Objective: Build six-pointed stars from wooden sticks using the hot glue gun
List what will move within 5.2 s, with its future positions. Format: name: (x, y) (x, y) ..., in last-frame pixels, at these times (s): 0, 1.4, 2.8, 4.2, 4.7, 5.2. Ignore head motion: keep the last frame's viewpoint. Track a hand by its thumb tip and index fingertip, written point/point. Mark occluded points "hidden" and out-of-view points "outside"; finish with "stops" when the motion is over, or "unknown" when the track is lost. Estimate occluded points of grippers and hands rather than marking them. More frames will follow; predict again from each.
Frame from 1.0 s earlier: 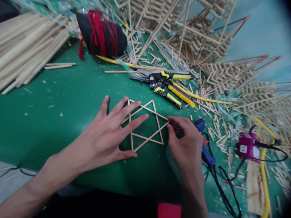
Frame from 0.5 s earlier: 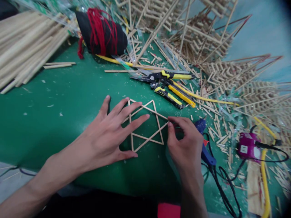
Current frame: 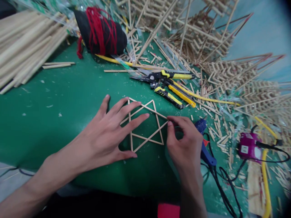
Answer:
blue hot glue gun: (204, 142) (204, 142) (204, 142) (196, 138) (198, 139) (172, 142)
left hand: (133, 146)/(148, 116) (138, 155)/(139, 120) (136, 152)/(145, 117) (134, 132)/(137, 103) (139, 86)/(141, 89) (139, 101)/(138, 102)
right hand: (171, 123)/(166, 118) (175, 124)/(167, 119) (175, 123)/(166, 118) (198, 151)/(201, 134) (194, 148)/(202, 139) (171, 142)/(169, 139)

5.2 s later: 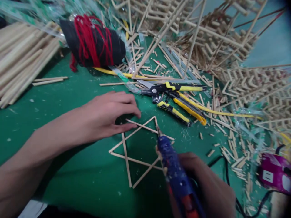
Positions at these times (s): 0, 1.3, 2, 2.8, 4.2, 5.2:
blue hot glue gun: (177, 176) (162, 170) (165, 170) (219, 150) outside outside
thin wooden stick: (150, 130) (151, 113) (142, 109) (131, 102) stops
left hand: (139, 121)/(138, 120) (137, 107)/(135, 112) (129, 102)/(129, 106) (172, 69)/(172, 76) unknown
right hand: (176, 176)/(174, 173) (163, 165)/(167, 171) (167, 167)/(171, 174) (199, 149)/(207, 156) unknown

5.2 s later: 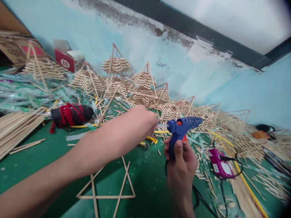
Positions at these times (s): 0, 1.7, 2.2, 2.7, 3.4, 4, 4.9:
blue hot glue gun: (181, 129) (176, 133) (190, 143) (150, 173) (145, 169) (141, 170) (149, 173)
translucent glue stick: (116, 131) (161, 138) (245, 185) (188, 184) (172, 176) (171, 177) (176, 180)
left hand: (148, 130)/(143, 136) (164, 142)/(151, 151) (123, 128)/(113, 140) (108, 135)/(107, 139) (107, 137)/(102, 144) (106, 137)/(105, 143) (105, 136)/(105, 140)
right hand: (177, 139)/(171, 142) (164, 139)/(177, 137) (179, 149)/(170, 142) (131, 184)/(138, 185) (133, 173)/(140, 182) (134, 174)/(138, 180) (137, 175)/(145, 183)

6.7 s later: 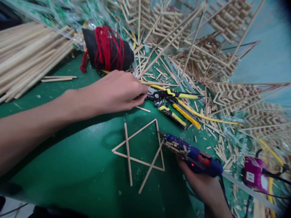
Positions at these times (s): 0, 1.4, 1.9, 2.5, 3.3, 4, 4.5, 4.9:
blue hot glue gun: (193, 156) hidden (193, 158) (203, 146) stops
translucent glue stick: (254, 194) hidden (164, 191) (165, 199) stops
thin wooden stick: (139, 108) (139, 108) (129, 104) (147, 111) (156, 118) (150, 123) (150, 127) (150, 128)
left hand: (141, 94)/(137, 101) (140, 90)/(137, 94) (124, 91)/(121, 99) (127, 103)/(121, 111) (138, 111)/(136, 116) (140, 118)/(138, 122) (141, 121)/(140, 125) (140, 122)/(137, 126)

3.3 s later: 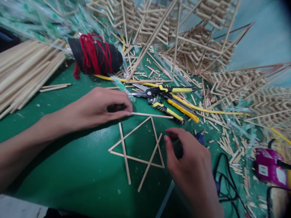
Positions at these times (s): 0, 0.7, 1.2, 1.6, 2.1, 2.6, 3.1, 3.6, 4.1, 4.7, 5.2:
thin wooden stick: (149, 115) (144, 120) (144, 125) stops
left hand: (129, 110)/(129, 116) (131, 117)/(131, 121) (132, 119)/(133, 124) (132, 121)/(131, 125) (132, 122)/(130, 125) (132, 121)/(128, 126) (131, 122)/(126, 126) (130, 117)/(131, 119) (131, 120)/(127, 122) (132, 120)/(127, 125) (130, 111)/(127, 114)
right hand: (169, 137)/(165, 133) (176, 131)/(174, 119) (168, 132)/(161, 130) (169, 133)/(161, 130) (168, 134)/(160, 131) (169, 135)/(159, 133) (169, 134)/(159, 134) (171, 134)/(165, 121) (168, 133)/(159, 129) (170, 134)/(159, 132) (184, 130)/(176, 122)

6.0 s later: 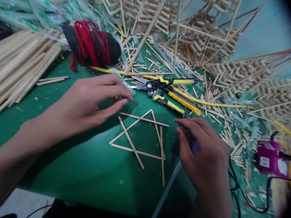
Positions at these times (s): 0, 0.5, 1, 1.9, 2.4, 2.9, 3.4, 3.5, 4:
thin wooden stick: (162, 156) (154, 159) (154, 157) (149, 151) stops
left hand: (127, 101)/(131, 103) (133, 164)/(137, 150) (129, 167)/(136, 149) (130, 166)/(134, 141) (130, 163)/(133, 139) (133, 170)/(137, 141) (132, 165)/(136, 140) stops
right hand: (179, 129)/(174, 122) (162, 152)/(156, 161) (164, 163)/(159, 147) (151, 157)/(148, 148) (153, 155)/(148, 150) (153, 158)/(149, 153) (154, 156)/(150, 151) (153, 156)/(149, 151) (155, 154)/(155, 139)

